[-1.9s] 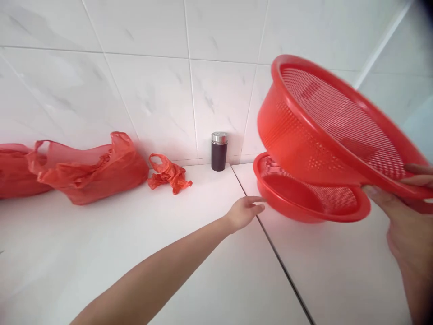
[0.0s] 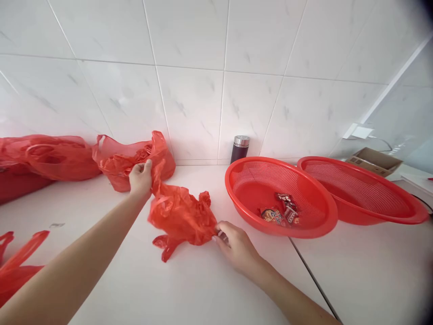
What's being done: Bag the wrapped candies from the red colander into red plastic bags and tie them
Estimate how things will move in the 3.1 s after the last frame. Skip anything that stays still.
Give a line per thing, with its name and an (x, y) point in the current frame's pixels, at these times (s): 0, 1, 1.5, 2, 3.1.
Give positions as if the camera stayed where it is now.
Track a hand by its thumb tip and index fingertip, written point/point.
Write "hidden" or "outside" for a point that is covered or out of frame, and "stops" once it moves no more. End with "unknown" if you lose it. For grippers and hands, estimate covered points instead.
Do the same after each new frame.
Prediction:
crumpled red plastic bag: (184, 218) (233, 262) hidden (178, 231) (234, 265)
small crumpled red plastic bag: (161, 191) (194, 181) (208, 174) stops
left hand: (154, 161)/(155, 166) (188, 189)/(188, 193) (156, 183)/(167, 183) unknown
right hand: (217, 236)/(214, 237) (248, 295)/(239, 292) (191, 223)/(192, 205) (230, 242)/(219, 226) (271, 266)/(260, 245)

